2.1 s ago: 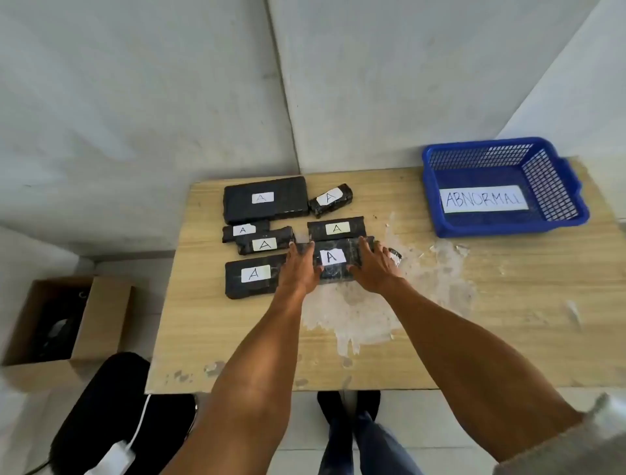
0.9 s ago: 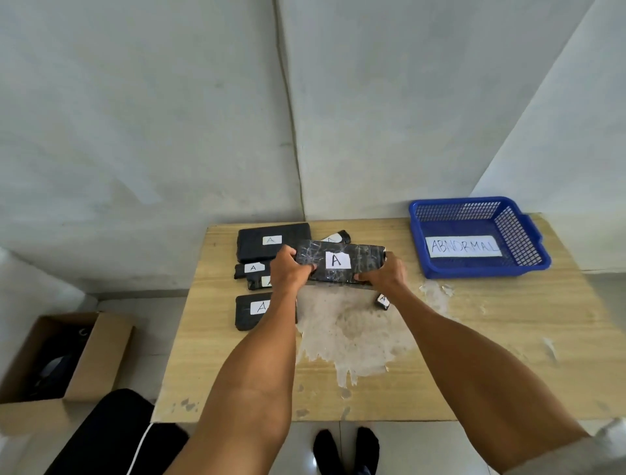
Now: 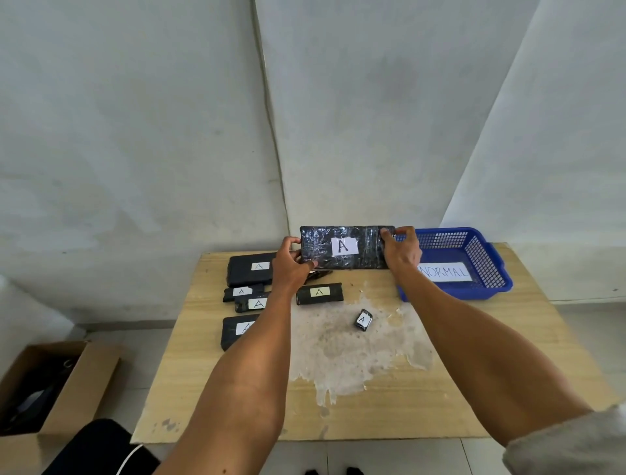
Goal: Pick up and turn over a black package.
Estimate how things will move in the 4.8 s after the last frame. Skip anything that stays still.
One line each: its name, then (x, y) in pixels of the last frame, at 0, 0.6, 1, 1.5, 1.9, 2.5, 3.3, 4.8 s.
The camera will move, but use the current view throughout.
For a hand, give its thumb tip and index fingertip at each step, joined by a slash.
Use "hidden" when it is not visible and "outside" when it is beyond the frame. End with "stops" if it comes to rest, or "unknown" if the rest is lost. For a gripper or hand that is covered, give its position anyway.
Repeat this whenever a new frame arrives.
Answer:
large glossy black package labeled A: (346, 247) (338, 243) (342, 242) (340, 242) (336, 235) (336, 234) (338, 229) (332, 233)
left hand: (318, 265)/(303, 245) (302, 227)/(292, 240) (304, 227)/(294, 241) (303, 227)/(285, 232) (302, 225)/(290, 233) (302, 239)/(293, 237) (302, 224)/(297, 221) (291, 217)/(283, 236)
right hand: (387, 228)/(395, 232) (366, 263)/(382, 228) (369, 258)/(389, 225) (366, 258)/(387, 226) (376, 216)/(385, 224) (377, 215)/(385, 230) (369, 228)/(380, 227) (358, 251)/(378, 230)

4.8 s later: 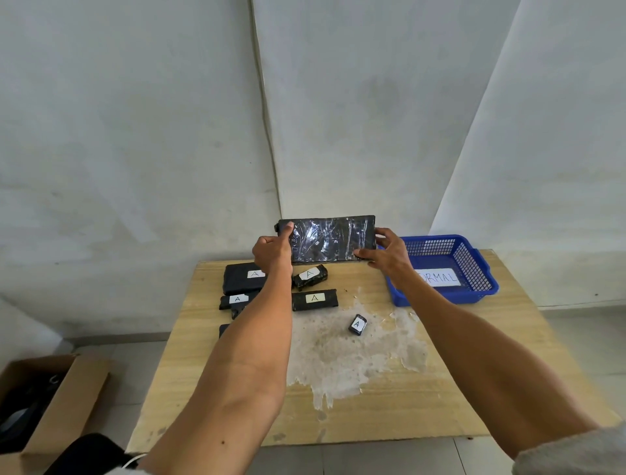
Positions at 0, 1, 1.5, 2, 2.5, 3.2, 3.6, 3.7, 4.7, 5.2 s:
large glossy black package labeled A: (328, 238) (331, 241) (330, 234) (332, 233) (331, 233) (339, 234) (341, 251) (340, 251) (339, 264) (344, 266)
left hand: (289, 222)/(281, 241) (297, 237)/(289, 237) (293, 229)/(285, 239) (298, 229)/(288, 236) (296, 233)/(287, 226) (311, 227)/(302, 218) (315, 228)/(311, 217) (316, 226)/(312, 215) (328, 233)/(325, 224) (332, 236)/(331, 228)
right hand: (353, 254)/(370, 235) (370, 223)/(374, 243) (364, 226)/(371, 233) (362, 237)/(373, 233) (365, 227)/(377, 241) (357, 241)/(373, 236) (346, 255)/(353, 232) (345, 255)/(353, 231) (344, 258)/(351, 206) (351, 260)/(353, 223)

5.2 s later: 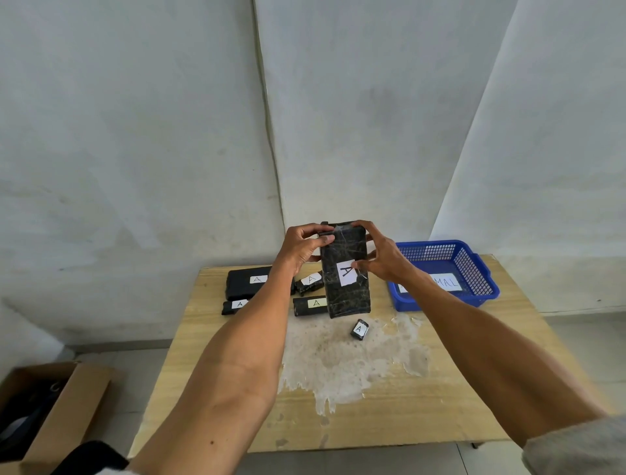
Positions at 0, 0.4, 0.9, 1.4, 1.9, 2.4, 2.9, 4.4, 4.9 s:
large glossy black package labeled A: (345, 269) (344, 266) (338, 262) (349, 253) (343, 246) (342, 259) (339, 249) (345, 255) (345, 253)
left hand: (334, 240)/(333, 232) (333, 231)/(329, 230) (322, 235)/(310, 225) (323, 234)/(316, 227) (312, 230)/(310, 231) (329, 255)/(320, 239) (324, 243)/(313, 238) (344, 254)/(336, 225) (343, 253)/(336, 222)
right hand: (353, 263)/(354, 227) (352, 261)/(353, 224) (346, 262)/(350, 217) (348, 245)/(359, 234) (360, 255)/(369, 238) (356, 251)/(373, 232) (357, 248)/(380, 213) (362, 225)/(363, 232) (362, 223)/(361, 229)

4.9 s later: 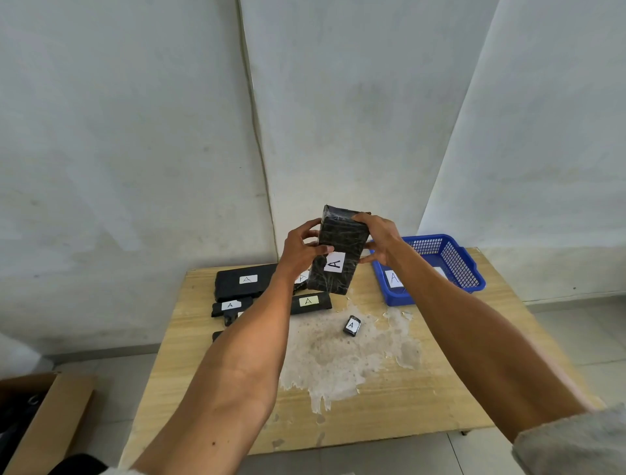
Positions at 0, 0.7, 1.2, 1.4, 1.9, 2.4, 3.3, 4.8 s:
large glossy black package labeled A: (337, 250) (337, 260) (351, 245) (358, 244) (352, 242) (342, 240) (340, 248) (343, 255)
left hand: (336, 250)/(328, 219) (335, 257)/(329, 228) (335, 257)/(306, 239) (335, 254)/(316, 251) (328, 254)/(315, 254) (314, 248)/(307, 242) (318, 255)/(314, 246) (322, 264)/(318, 256)
right hand: (354, 219)/(353, 226) (349, 242)/(357, 226) (385, 236)/(394, 234) (392, 242)/(401, 242) (384, 238)/(392, 235) (367, 242)/(377, 242) (365, 256)/(369, 241) (369, 263)/(364, 249)

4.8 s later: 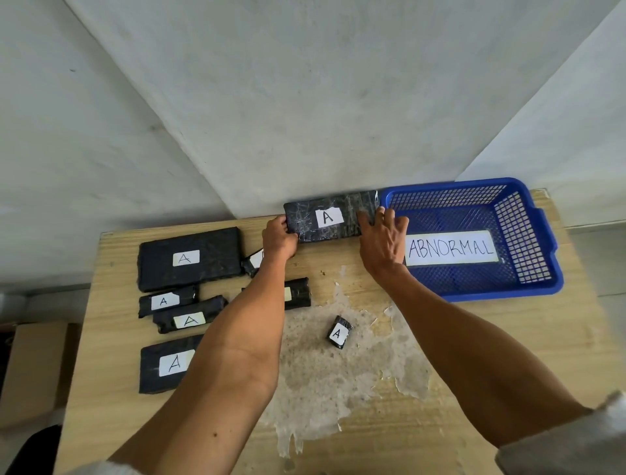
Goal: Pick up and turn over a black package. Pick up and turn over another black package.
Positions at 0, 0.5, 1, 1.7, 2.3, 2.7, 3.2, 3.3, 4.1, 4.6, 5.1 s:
small lumpy black package labeled A: (256, 261) (256, 261) (256, 261) (266, 285) (263, 311) (248, 331) (322, 371) (332, 376) (337, 372) (350, 348) (342, 335)
slim black package with yellowish A label: (290, 294) (290, 294) (290, 294) (282, 306) (283, 336) stops
left hand: (296, 237)/(292, 221) (297, 238)/(288, 221) (292, 241)/(285, 227) (257, 304)/(259, 274) (258, 337)/(253, 291) (227, 352)/(205, 298) (278, 393)/(257, 338) (288, 405)/(263, 343) (284, 355)/(264, 341) (301, 341)/(283, 311) (290, 322)/(272, 306)
right hand: (371, 239)/(366, 213) (359, 248)/(354, 226) (363, 257)/(349, 222) (335, 315)/(330, 294) (283, 306)/(292, 277) (283, 338)/(301, 296) (379, 353)/(387, 325) (389, 358)/(404, 326) (375, 396)/(413, 325) (418, 334)/(424, 309) (395, 325)/(417, 292)

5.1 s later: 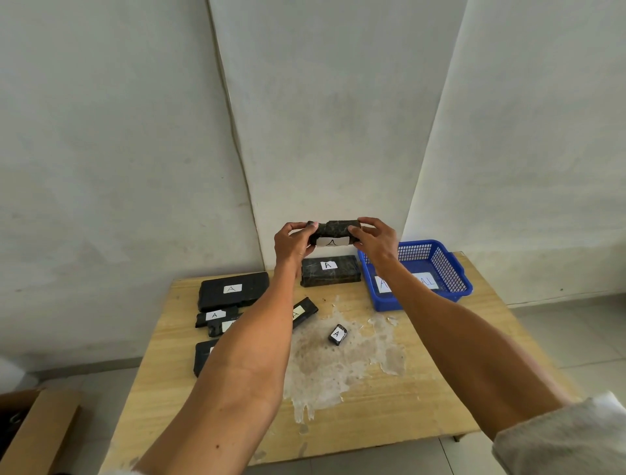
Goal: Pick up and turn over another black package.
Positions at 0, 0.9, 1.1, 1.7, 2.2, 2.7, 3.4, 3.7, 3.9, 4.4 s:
left hand: (316, 227)/(309, 228) (318, 233)/(308, 232) (320, 240)/(309, 230) (316, 232)/(302, 230) (323, 233)/(316, 236) (326, 235)/(318, 232) (323, 228)/(315, 229) (323, 229)/(318, 224) (331, 226)/(322, 220) (337, 225)/(333, 225)
right hand: (351, 228)/(358, 222) (358, 227)/(366, 226) (360, 226)/(362, 229) (349, 232)/(359, 230) (354, 237)/(365, 222) (362, 229)/(370, 232) (354, 235)/(369, 223) (354, 237)/(366, 233) (348, 252)/(361, 231) (349, 253)/(357, 232)

